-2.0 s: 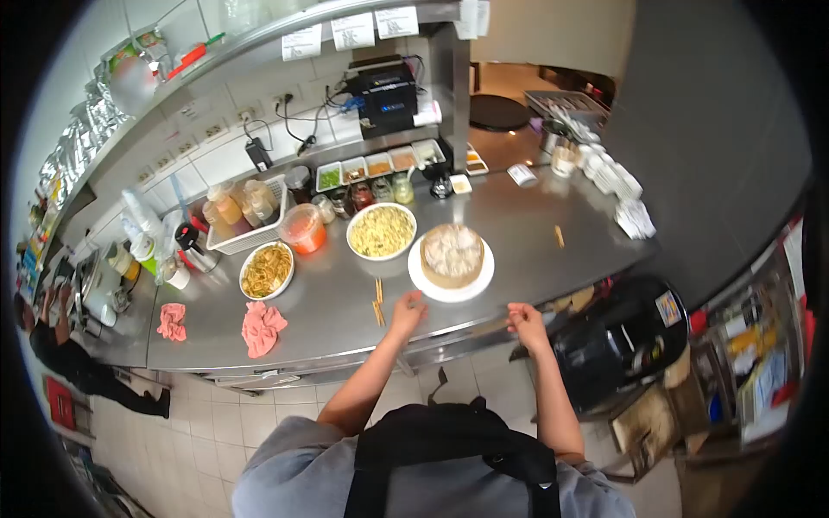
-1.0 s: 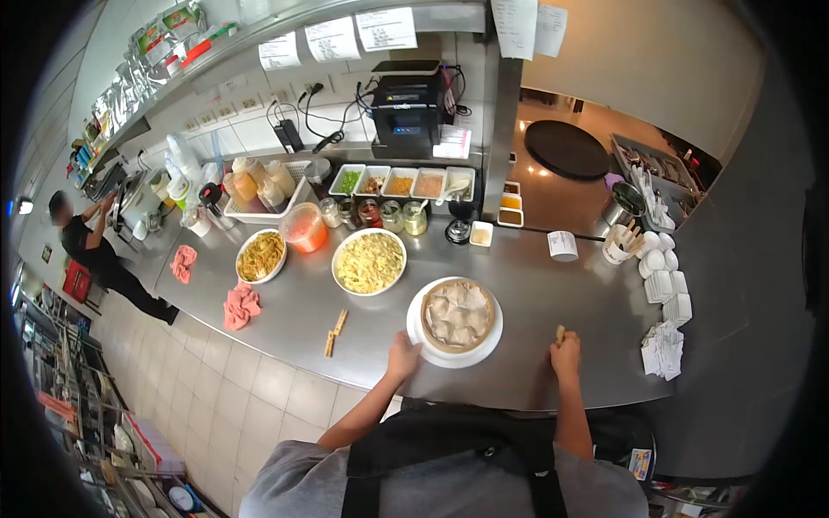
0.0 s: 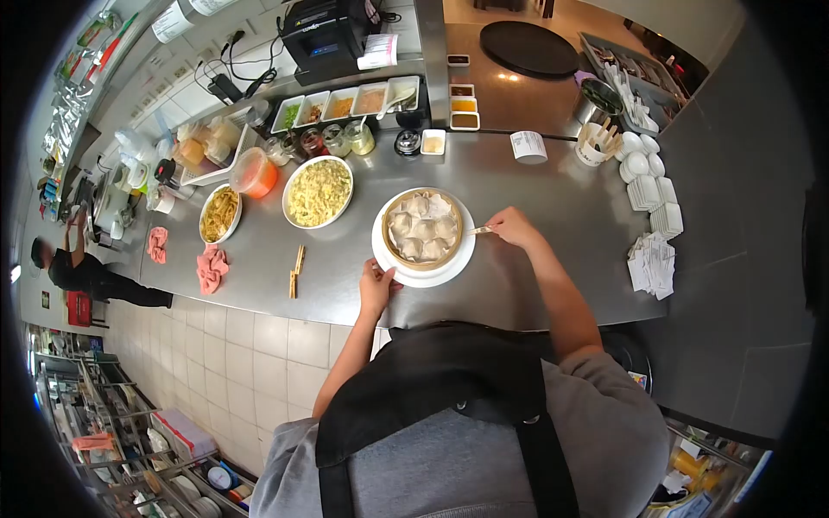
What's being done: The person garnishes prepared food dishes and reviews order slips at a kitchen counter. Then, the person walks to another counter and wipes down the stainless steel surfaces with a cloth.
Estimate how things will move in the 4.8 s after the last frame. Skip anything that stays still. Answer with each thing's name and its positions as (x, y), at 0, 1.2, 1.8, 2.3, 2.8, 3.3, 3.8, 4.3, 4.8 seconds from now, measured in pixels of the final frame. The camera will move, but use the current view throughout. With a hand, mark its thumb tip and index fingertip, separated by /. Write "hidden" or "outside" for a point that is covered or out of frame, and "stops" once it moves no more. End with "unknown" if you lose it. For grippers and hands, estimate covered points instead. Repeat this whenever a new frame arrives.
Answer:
white plate with bamboo steamer of dumplings: (422, 234) (524, 98) (525, 86) stops
wooden clothespin: (481, 231) (573, 119) (561, 112) stops
small white order slip: (528, 146) (528, 146) (528, 146) (532, 192) (534, 192) (534, 192) (534, 191) (512, 114) (500, 120)
wooden clothespin: hidden hidden hidden hidden hidden (608, 127) (549, 199) (523, 121) (515, 134)
white printed order slip: outside outside outside outside (437, 219) (415, 255) (408, 254) (392, 256) (399, 250)
left hand: (392, 270)/(382, 259) (429, 234)/(420, 219) (375, 174)/(372, 163) outside (427, 236)/(431, 218) (407, 274)/(408, 257) (401, 271)/(401, 255) (391, 275)/(390, 260) (395, 275)/(395, 254)
right hand: (495, 225)/(487, 222) (545, 124)/(553, 120) (526, 115)/(526, 113) (557, 192)/(552, 186) (589, 138)/(600, 139) (602, 130)/(603, 140) (560, 201)/(558, 205) (531, 122)/(528, 124) (460, 180)/(457, 177)

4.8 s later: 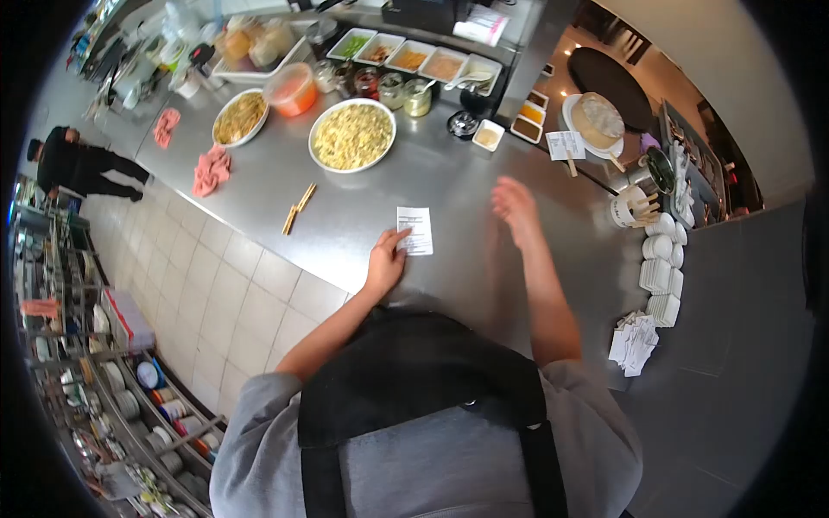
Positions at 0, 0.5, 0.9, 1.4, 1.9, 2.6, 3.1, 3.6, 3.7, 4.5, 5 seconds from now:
white printed order slip: (414, 231) (405, 237) (404, 236) (406, 239) outside outside stops
left hand: (401, 253)/(409, 232) (396, 259)/(395, 243) (398, 259)/(396, 242) (393, 261)/(396, 242) (344, 237)/(331, 211) outside outside outside outside outside (265, 121)/(270, 120)
right hand: (503, 188)/(500, 182) (425, 257)/(415, 246) (417, 258)/(406, 248) (442, 255)/(439, 246) outside (428, 203)/(426, 188) (510, 263)/(510, 252) (499, 250)/(499, 238) (509, 257)/(509, 246) (477, 258)/(475, 248) (436, 224)/(435, 217)

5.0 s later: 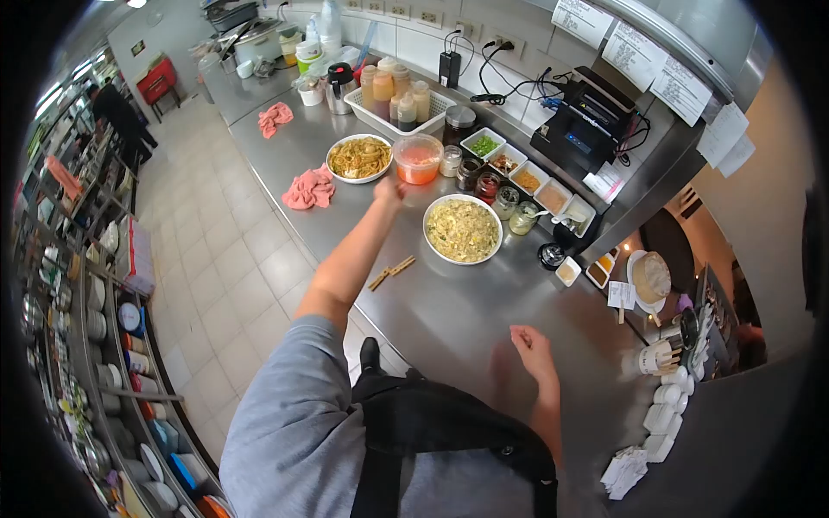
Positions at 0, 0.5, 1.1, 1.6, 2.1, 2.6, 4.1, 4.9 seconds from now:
white bowl of fried noodles: (359, 158) (360, 156) (365, 175) (440, 236) (494, 259) stops
white bowl of fried rice: (462, 229) (458, 221) (471, 264) (519, 332) (551, 319) (544, 313) stops
wooden clothespin: (378, 280) (378, 280) (378, 280) (378, 280) (380, 276) (381, 273) (410, 281) (410, 281)
left hand: (390, 176)/(394, 178) (361, 172)/(364, 173) (357, 191)/(357, 190) (411, 243)/(414, 249) (465, 264)/(465, 265) (389, 282)/(379, 252) (261, 465)/(262, 462) (204, 385)/(204, 383)
right hand: (516, 335)/(515, 328) (469, 255)/(469, 255) (478, 300)/(484, 298) (517, 369)/(528, 362) (546, 353)/(554, 348) (457, 330)/(458, 320) (266, 362)/(270, 362) (231, 278)/(232, 276)

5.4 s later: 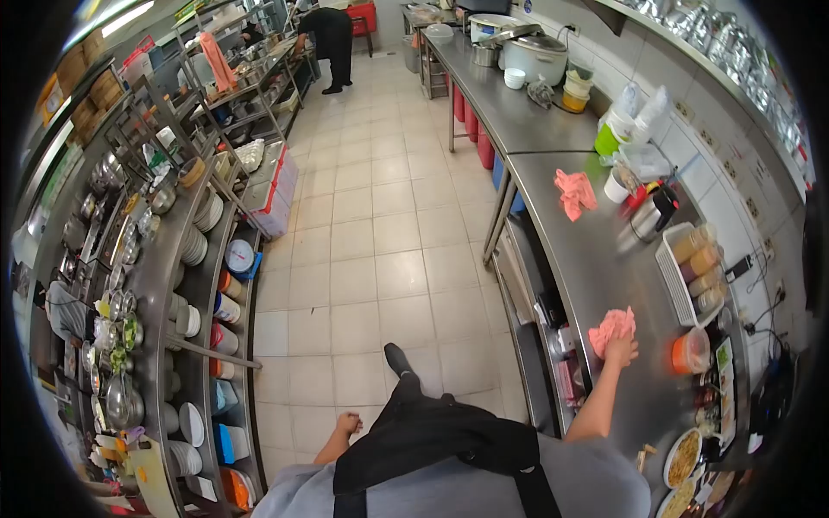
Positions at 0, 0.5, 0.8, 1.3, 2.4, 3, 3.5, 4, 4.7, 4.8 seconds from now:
pink cleaning cloth: (611, 332) (449, 262) (451, 194) (535, 99) (472, 82) (461, 63) (450, 47) (459, 50) (484, 42) (487, 43)
left hand: (359, 416)/(360, 412) (333, 322)/(335, 323) (345, 265)/(347, 263) (360, 235)/(361, 236) (375, 131)/(376, 132) (370, 135)/(369, 137) (374, 108)/(374, 110) (363, 82)/(364, 84) (428, 24)/(430, 22) (433, 21)/(434, 19)
right hand: (619, 328)/(631, 326) (462, 246)/(464, 248) (480, 176)/(473, 176) (519, 102)/(522, 97) (462, 79)/(480, 75) (453, 58)/(468, 58) (445, 46)/(455, 43) (454, 48)/(462, 45) (481, 40)/(488, 38) (483, 40)/(490, 38)

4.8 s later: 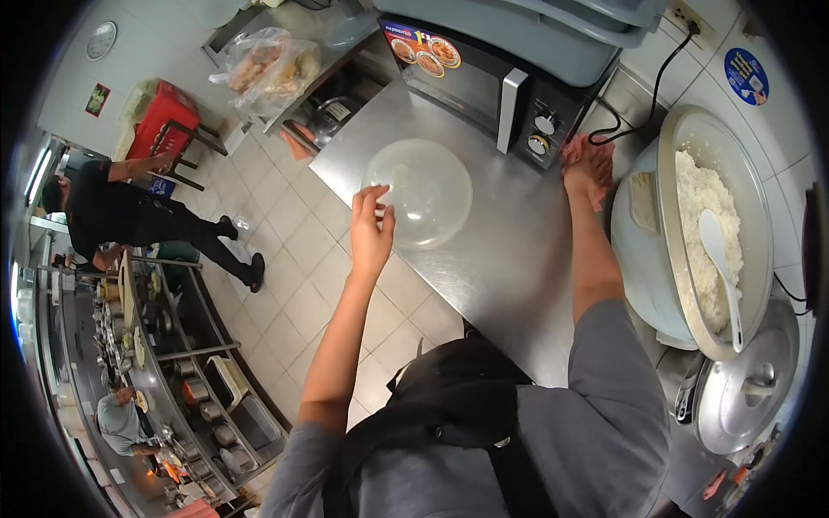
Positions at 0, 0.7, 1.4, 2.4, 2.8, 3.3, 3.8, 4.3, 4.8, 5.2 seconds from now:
pink cleaning cloth: (588, 163) (423, 146) (443, 257) (564, 291) (603, 150) (508, 248) (544, 340) (453, 166) (554, 254) (375, 168)
clear plastic bowl: (417, 194) (239, 217) outside outside outside outside hidden hidden hidden hidden
left hand: (393, 207)/(387, 188) (202, 234)/(207, 232) outside outside outside (388, 244)/(400, 238) (306, 303)/(312, 300) (303, 253)/(309, 249) (326, 208)/(332, 205) (318, 166)/(324, 162)
right hand: (571, 153)/(589, 137) (399, 148)/(422, 122) (420, 264)/(434, 239) (540, 283)/(579, 272) (588, 144)/(612, 138) (484, 256)/(481, 237) (526, 329)/(555, 313) (427, 155)/(450, 133) (541, 237)/(565, 224) (358, 166)/(371, 146)

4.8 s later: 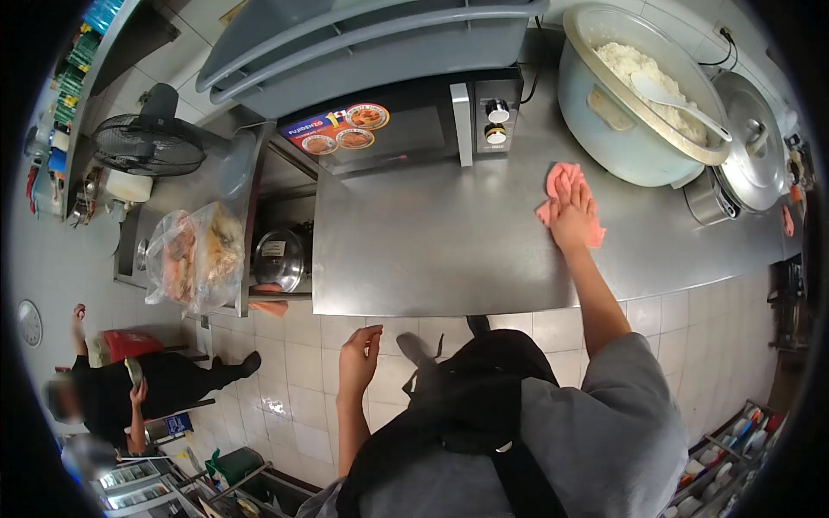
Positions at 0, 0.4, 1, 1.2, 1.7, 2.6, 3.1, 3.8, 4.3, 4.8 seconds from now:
pink cleaning cloth: (570, 205) (380, 266) (401, 200) (336, 212) (337, 221) (569, 243) (363, 287) (698, 269) (557, 308) (556, 300)
left hand: (377, 334)/(378, 328) (333, 307)/(334, 298) (307, 330)/(299, 312) (290, 330)/(284, 315) (283, 324)/(278, 310) (296, 337)/(297, 324) (323, 293)/(328, 279) (476, 292)/(485, 283) (449, 323)/(457, 316) (457, 336)/(467, 332)
right hand: (550, 202)/(558, 177) (363, 277)/(359, 251) (379, 198)/(396, 170) (316, 224)/(315, 201) (328, 230)/(311, 218) (542, 220)/(575, 209) (343, 297)/(341, 269) (691, 257)/(711, 264) (547, 294)/(582, 310) (532, 326)/(553, 302)

